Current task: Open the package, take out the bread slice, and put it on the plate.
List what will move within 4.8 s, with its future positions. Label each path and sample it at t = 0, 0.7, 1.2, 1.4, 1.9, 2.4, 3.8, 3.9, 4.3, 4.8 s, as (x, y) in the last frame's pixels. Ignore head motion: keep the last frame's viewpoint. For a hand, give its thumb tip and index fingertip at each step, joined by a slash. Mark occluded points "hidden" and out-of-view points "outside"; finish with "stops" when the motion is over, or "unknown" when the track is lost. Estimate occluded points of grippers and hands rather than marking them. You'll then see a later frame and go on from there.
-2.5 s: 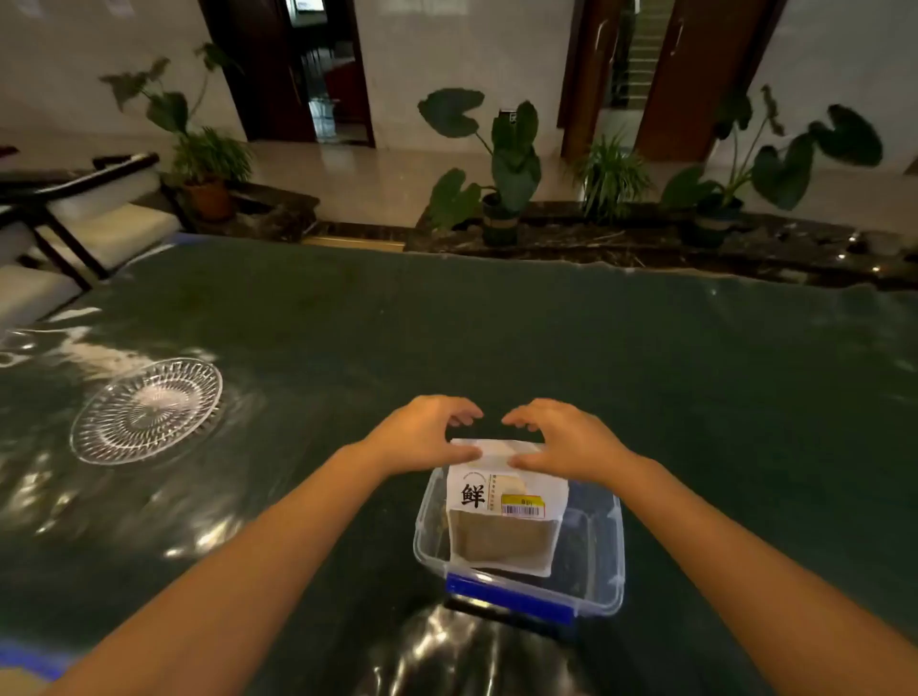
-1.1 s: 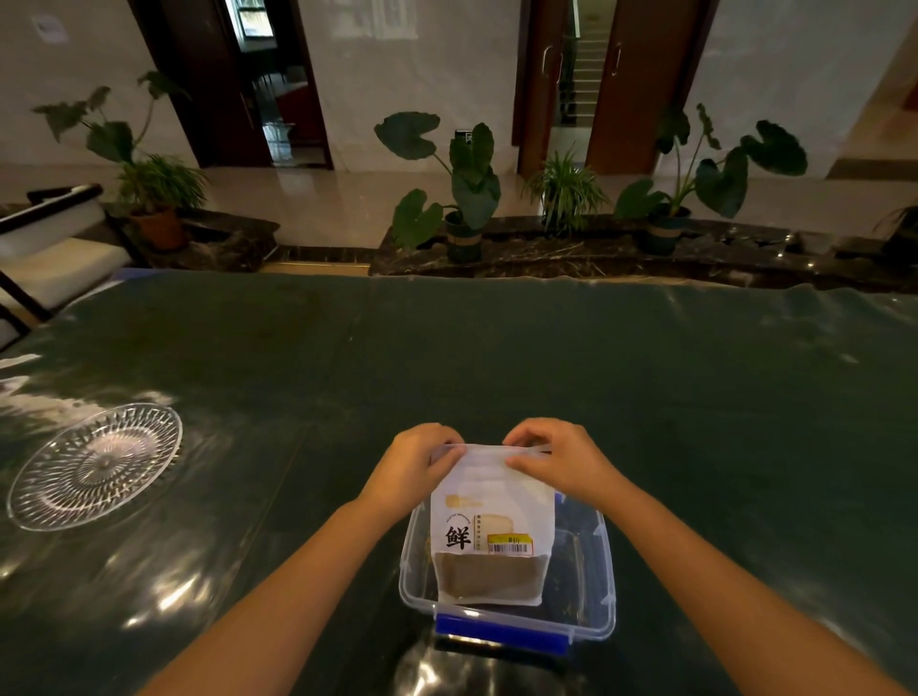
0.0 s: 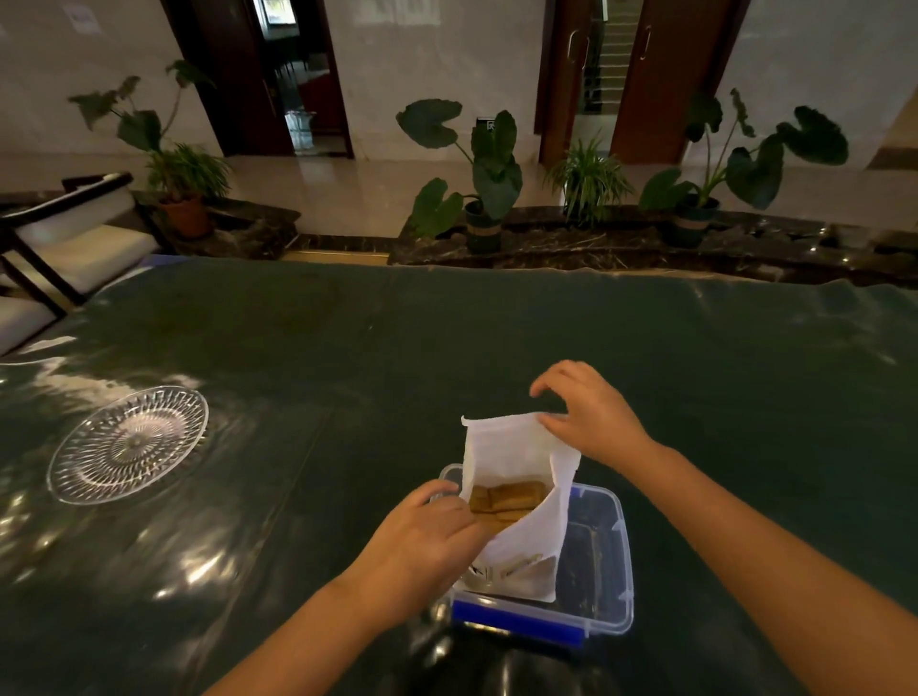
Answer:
white bread bag: (514, 509) (514, 523) (516, 524) (511, 525) (515, 520) (514, 515) (494, 505) (494, 505) (494, 505) hidden
bread slices with notched top: (508, 497) (508, 497) (508, 497) (508, 497) (479, 494) (478, 481) hidden hidden hidden outside
left hand: (486, 573)/(499, 550) (520, 467)/(471, 460) (469, 479)/(464, 500) (456, 480)/(454, 495) (454, 485)/(451, 503) (457, 480)/(453, 493) (138, 474)/(116, 443) (15, 489)/outside outside outside
right hand: (531, 414)/(526, 404) (537, 530)/(543, 495) (486, 511)/(487, 496) (470, 517)/(471, 495) (516, 512)/(515, 492) (511, 482)/(514, 477) (209, 424)/(217, 325) (111, 457)/(127, 366) outside (11, 446)/(45, 396)

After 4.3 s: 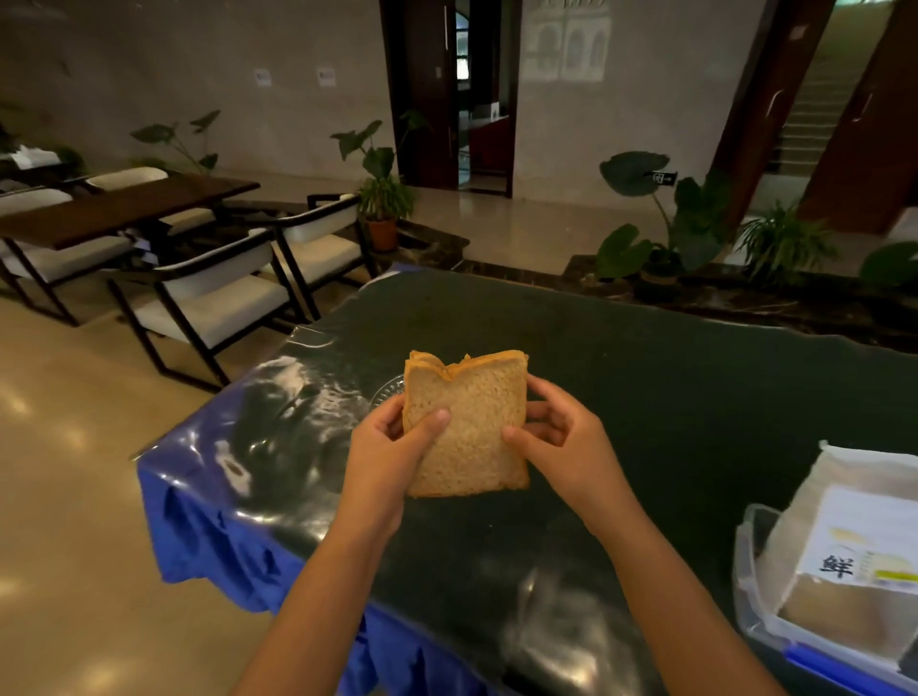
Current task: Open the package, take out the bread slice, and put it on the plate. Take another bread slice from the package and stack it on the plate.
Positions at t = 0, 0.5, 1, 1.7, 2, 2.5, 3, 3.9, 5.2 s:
bread slices with notched top: (466, 425) (417, 356) (402, 332) (428, 355) (431, 357) (428, 355) (428, 370) (432, 379) (442, 389)
left hand: (448, 412)/(442, 390) (406, 379)/(411, 365) (397, 364)/(401, 346) (424, 372)/(433, 363) (427, 370)/(431, 369) (425, 365)/(430, 360) (417, 384)/(420, 378) (416, 383)/(420, 376) (740, 488)/(745, 459)
right hand: (502, 430)/(515, 370) (453, 393)/(466, 360) (436, 374)/(452, 353) (456, 383)/(468, 373) (461, 378)/(472, 374) (451, 374)/(458, 370) (450, 391)/(456, 385) (453, 393)/(461, 391) (784, 524)/(799, 492)

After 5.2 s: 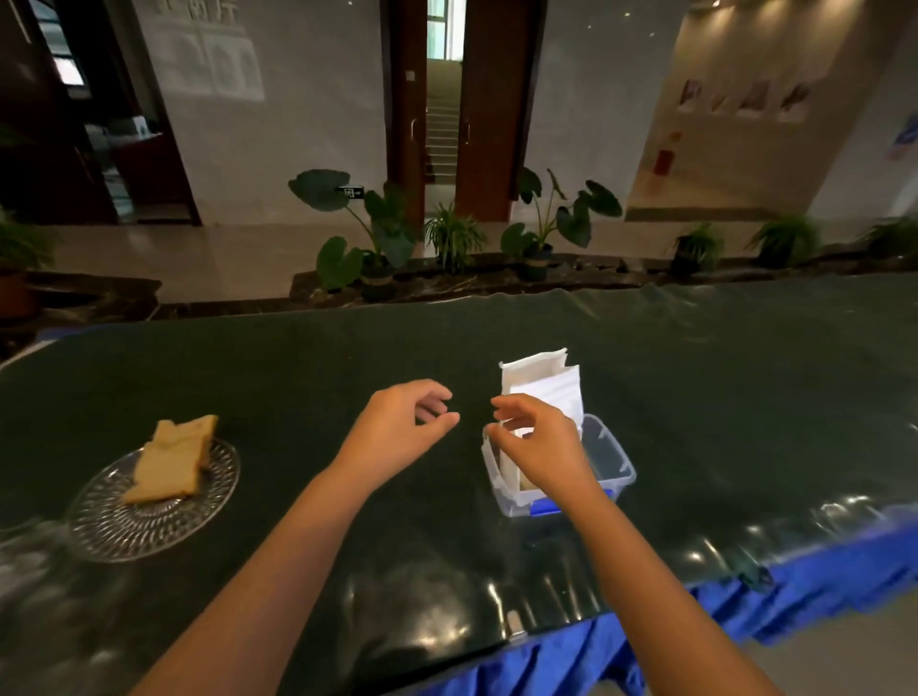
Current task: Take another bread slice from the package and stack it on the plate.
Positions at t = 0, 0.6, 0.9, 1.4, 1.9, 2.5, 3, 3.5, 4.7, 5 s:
white bread bag: (545, 409) (564, 403) (566, 400) (559, 406) (566, 414) (556, 423) (551, 426) (552, 428) (533, 435) (533, 435)
square bread slices: hidden hidden hidden hidden (526, 450) (526, 450) (519, 452) (528, 439) (585, 327) (585, 325)
left hand: (457, 411)/(455, 390) (528, 367)/(525, 367) (529, 366)/(524, 371) (535, 374)/(516, 395) (519, 396)/(525, 406) (521, 390)/(525, 400) (520, 401)/(526, 413) (522, 401)/(532, 408) (582, 338)/(539, 328) (567, 326)/(548, 315)
right hand: (488, 422)/(491, 398) (601, 364)/(596, 340) (584, 352)/(569, 332) (568, 376)/(544, 362) (618, 389)/(602, 402) (536, 421)/(526, 423) (522, 453)/(514, 448) (524, 429)/(525, 431) (594, 321)/(598, 306) (591, 321)/(593, 305)

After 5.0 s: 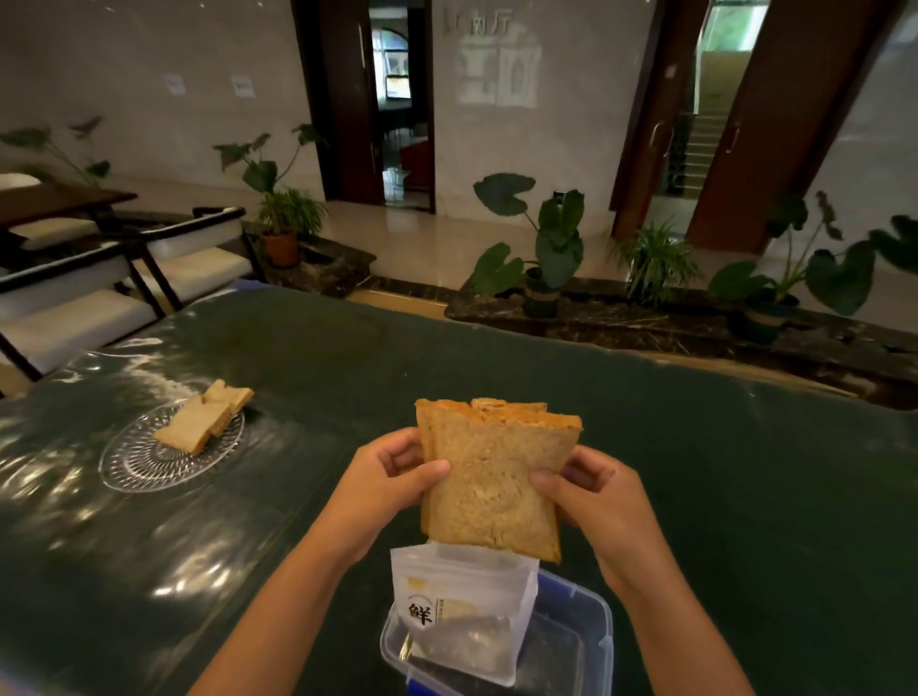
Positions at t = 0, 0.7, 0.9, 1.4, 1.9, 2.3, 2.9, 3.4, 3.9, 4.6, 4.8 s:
square bread slices: (495, 478) (195, 498) outside outside (29, 424) (106, 423) (157, 429) (161, 438) (139, 433) (140, 448) (143, 451)
left hand: (456, 467)/(454, 434) (150, 489)/(154, 463) outside outside (18, 413)/(18, 399) (101, 414)/(115, 402) (156, 423)/(161, 408) (151, 427)/(157, 419) (133, 426)/(125, 419) (132, 436)/(134, 429) (132, 441)/(143, 435)
right hand: (529, 472)/(535, 448) (232, 472)/(220, 458) (58, 497)/(47, 481) outside (74, 412)/(75, 404) (133, 418)/(132, 410) (179, 426)/(175, 418) (183, 434)/(197, 433) (162, 433)/(183, 422) (164, 449)/(182, 441) (163, 451)/(183, 439)

